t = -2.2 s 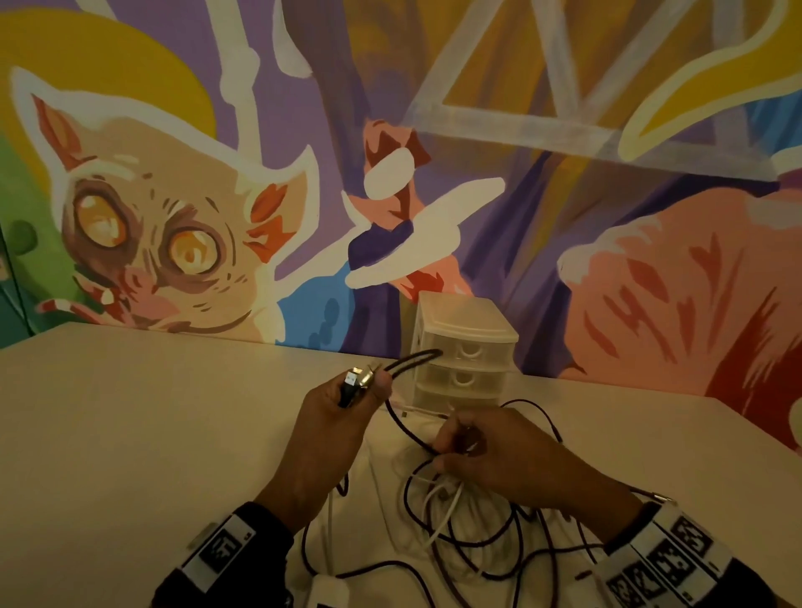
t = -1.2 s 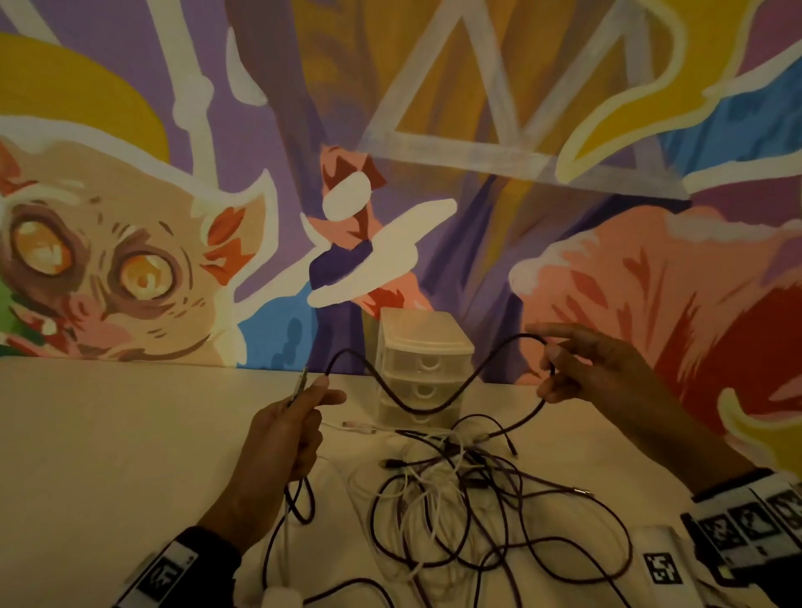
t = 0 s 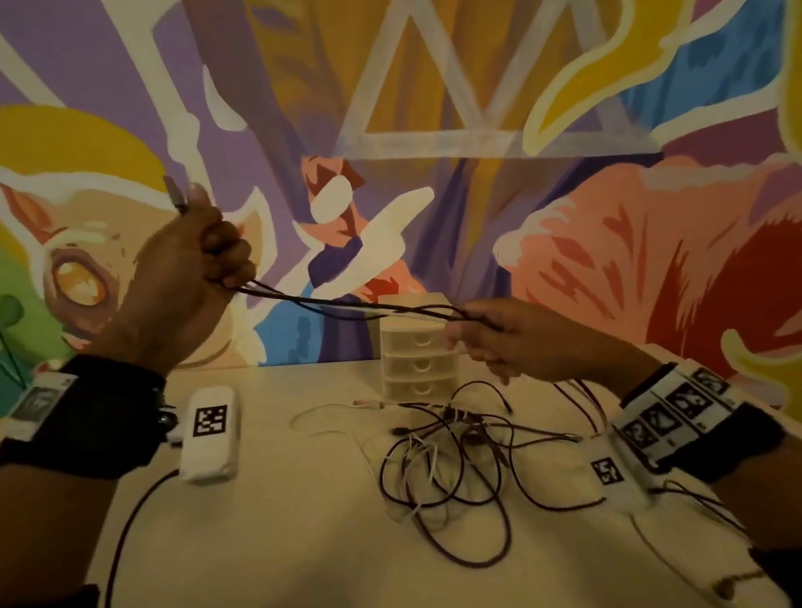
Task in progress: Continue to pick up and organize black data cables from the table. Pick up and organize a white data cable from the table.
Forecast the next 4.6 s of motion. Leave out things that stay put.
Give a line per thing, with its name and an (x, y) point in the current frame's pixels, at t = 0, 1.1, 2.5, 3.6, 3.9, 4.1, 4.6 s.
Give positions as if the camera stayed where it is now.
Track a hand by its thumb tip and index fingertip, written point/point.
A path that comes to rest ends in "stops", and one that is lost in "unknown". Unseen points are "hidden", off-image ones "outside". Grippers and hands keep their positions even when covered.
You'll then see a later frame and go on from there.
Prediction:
bundle of black data cables: (357, 307) (412, 488) (420, 510) (414, 520) (417, 524) (419, 525) (422, 528)
left hand: (213, 198)/(206, 233) (323, 346)/(355, 389) (333, 370)/(348, 393) (342, 372)/(363, 397) stops
right hand: (449, 325)/(448, 349) (443, 431)/(429, 425) (462, 409)/(441, 400) (485, 456)/(486, 457) (520, 415)/(523, 419) (469, 442)/(485, 436) (531, 438)/(514, 430)

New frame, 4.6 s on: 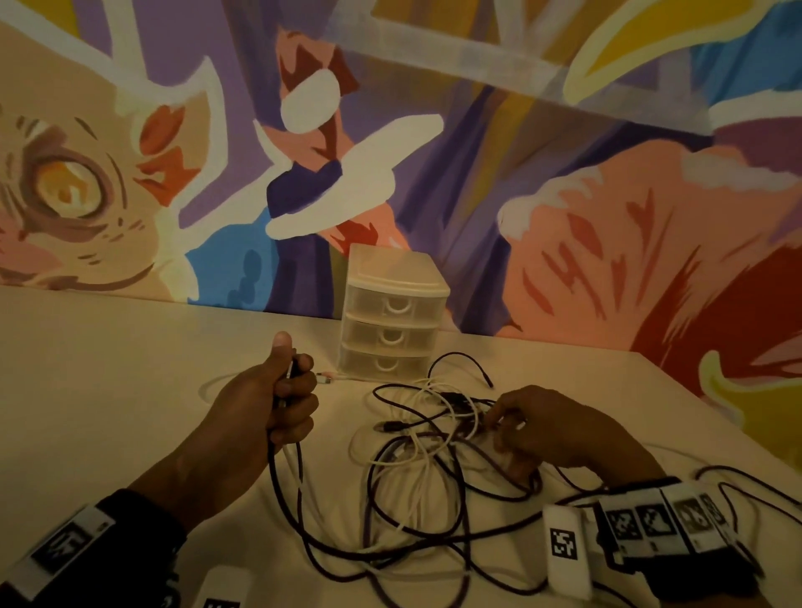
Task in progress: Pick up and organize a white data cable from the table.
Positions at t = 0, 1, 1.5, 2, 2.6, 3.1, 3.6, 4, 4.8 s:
bundle of black data cables: (357, 555) (350, 554) (295, 522) (283, 497) (286, 504) (312, 549) (326, 513) (313, 464) (397, 504)
thin black data cable: (456, 353) (442, 350) (430, 318) (353, 318) (306, 419) (319, 414) (332, 391) (300, 358) (457, 361)
left hand: (285, 333)/(309, 373) (287, 330)/(311, 371) (276, 330)/(301, 368) (276, 325)/(304, 363) (340, 347)/(327, 382) (319, 340)/(321, 374) (230, 305)/(260, 334) (101, 281)/(137, 312) (422, 337)/(429, 325)
right hand: (506, 444)/(487, 430) (474, 392)/(471, 382) (437, 279)/(431, 285) (436, 292)/(427, 281) (326, 444)/(354, 435) (334, 424)/(360, 418) (409, 434)/(394, 428) (453, 384)/(451, 383) (470, 341)/(457, 343)

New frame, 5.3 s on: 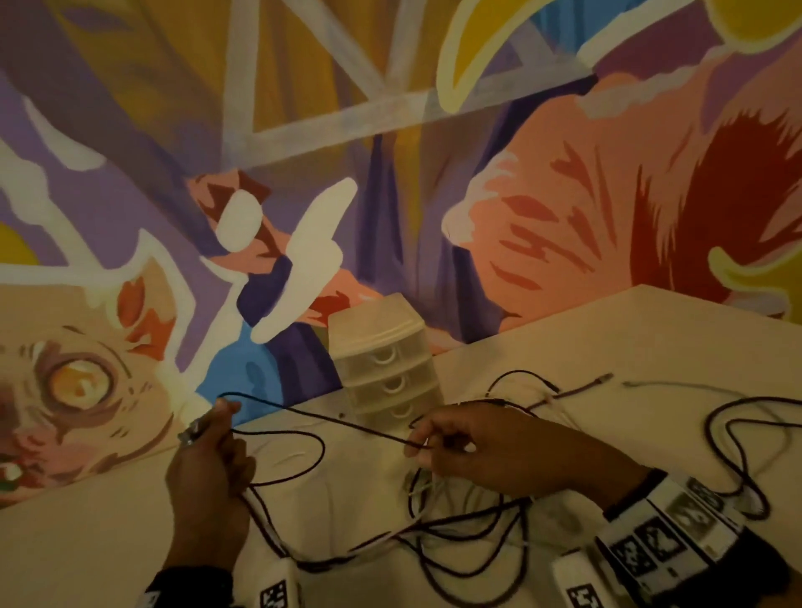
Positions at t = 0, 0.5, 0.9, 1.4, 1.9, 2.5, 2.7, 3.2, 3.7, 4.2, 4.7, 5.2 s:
bundle of black data cables: (338, 559) (357, 584) (385, 591) (360, 549) (355, 561) (217, 524) (228, 437) (284, 346) (360, 430) (504, 278) (464, 268) (430, 414)
thin black data cable: (332, 421) (360, 268) (366, 386) (324, 396) (453, 398) (221, 471) hidden hidden hidden hidden hidden hidden
left hand: (226, 408)/(240, 405) (293, 401)/(316, 406) (386, 427)/(392, 449) (174, 401)/(202, 400) (217, 375)/(261, 390) (135, 261)/(142, 357) (49, 262)/(39, 360) outside (198, 338)/(207, 371) (543, 421)/(534, 389) (362, 345)/(350, 371) (195, 329)/(179, 397)
right hand: (420, 455)/(414, 454) (452, 358)/(450, 345) (404, 455)/(400, 441) (440, 429)/(436, 426) (644, 274)/(630, 267) (236, 588)/(261, 481) (311, 441)/(326, 465) (459, 297)/(520, 296) (499, 276)/(505, 334) (522, 164)/(537, 250) (564, 198)/(606, 219) (602, 302)/(662, 307)

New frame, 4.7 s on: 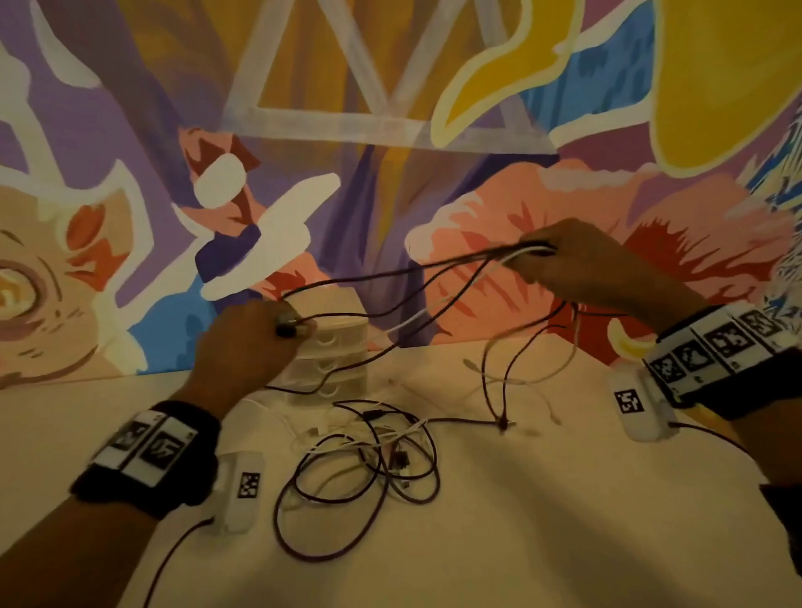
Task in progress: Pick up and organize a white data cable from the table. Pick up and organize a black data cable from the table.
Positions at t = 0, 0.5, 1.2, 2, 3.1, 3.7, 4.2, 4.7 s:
bundle of black data cables: (414, 282) (356, 391) (284, 544) (274, 570) (198, 504) (215, 516) (225, 518) (219, 523)
black USB data cable: (376, 451) (376, 451) (376, 451) (366, 420) (362, 340) (268, 435) (265, 460) (255, 449)
left hand: (314, 324)/(297, 343) (176, 273)/(148, 326) (224, 388)/(187, 419) (244, 402)/(210, 431) (235, 384)/(203, 420) (232, 368)/(254, 408) (229, 378)/(274, 410) (244, 371)/(256, 408)
right hand: (498, 252)/(525, 275) (511, 336)/(551, 351) (403, 453)/(407, 461) (377, 402)/(371, 399) (337, 293)/(326, 279) (254, 444)/(282, 435) (244, 449)/(295, 435) (251, 462)/(293, 442)

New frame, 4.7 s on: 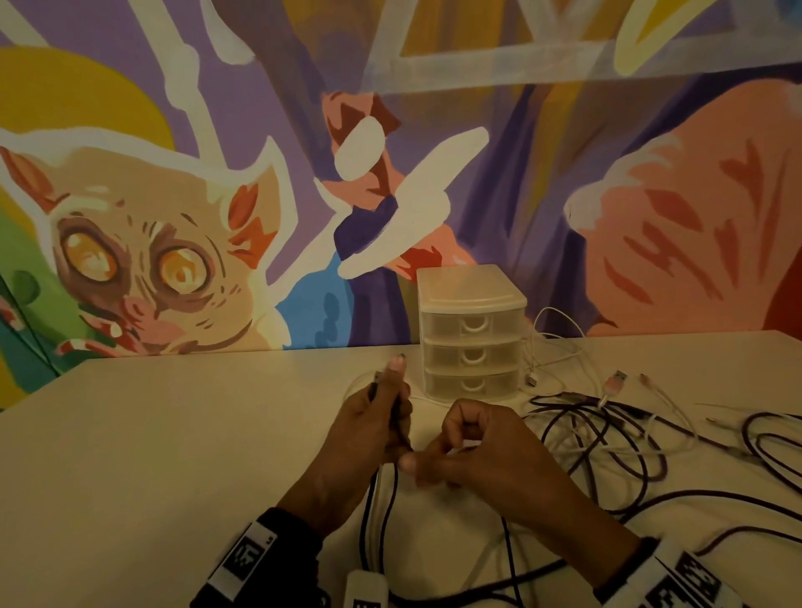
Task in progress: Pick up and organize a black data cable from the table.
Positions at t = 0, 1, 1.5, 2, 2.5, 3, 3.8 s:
bundle of black data cables: (376, 533) (429, 556) (446, 595) (428, 596) (457, 595) (469, 566) (452, 560)
black USB data cable: (409, 449) (459, 382) (480, 469) (467, 393) (483, 335) (485, 312) (480, 309)
left hand: (397, 358)/(408, 401) (303, 351)/(338, 386) (450, 396)/(450, 415) (449, 396)/(453, 412) (416, 379)/(422, 391) (371, 350)/(384, 368) (356, 351)/(368, 357)
right hand: (408, 467)/(454, 448) (568, 336)/(570, 332) (495, 415)/(499, 389) (483, 411)/(491, 392) (578, 317)/(591, 323) (586, 326)/(580, 319) (638, 303)/(643, 291)

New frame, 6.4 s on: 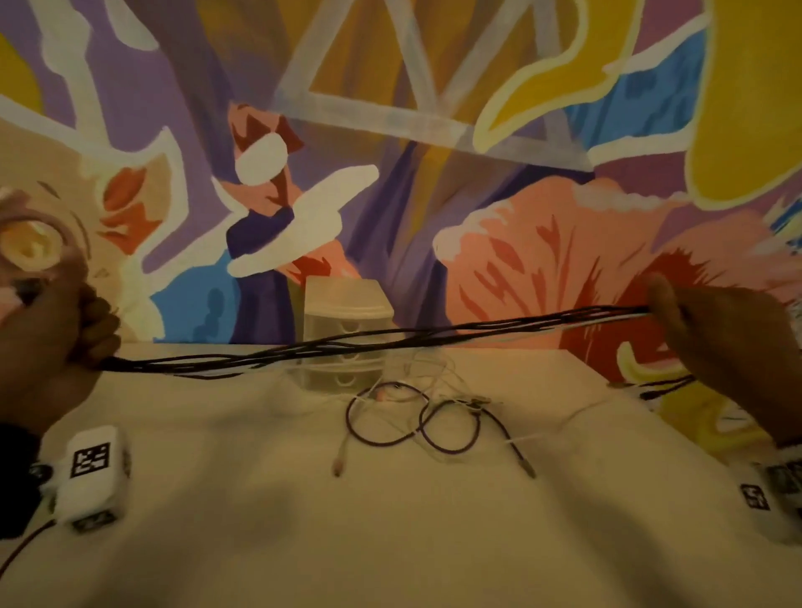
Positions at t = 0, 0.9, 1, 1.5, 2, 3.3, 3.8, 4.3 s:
bundle of black data cables: (370, 341) (306, 511) (300, 510) (314, 507) (220, 488) (234, 513) (233, 500) (233, 499)
white USB data cable: (432, 366) (432, 366) (432, 366) (421, 362) (430, 376) (292, 449) (281, 452) (285, 457)
left hand: (69, 256)/(59, 308) (222, 357)/(185, 390) (219, 360)/(183, 394) (241, 364)/(210, 395) (238, 361)/(207, 396) (212, 349)/(229, 392) (213, 376)/(229, 389) (204, 365)/(218, 389)
right hand: (646, 286)/(673, 326) (381, 417)/(385, 422) (353, 432)/(362, 436) (407, 328)/(414, 339) (403, 353)/(410, 352) (288, 416)/(291, 393) (279, 410)/(272, 395) (276, 417)/(270, 402)

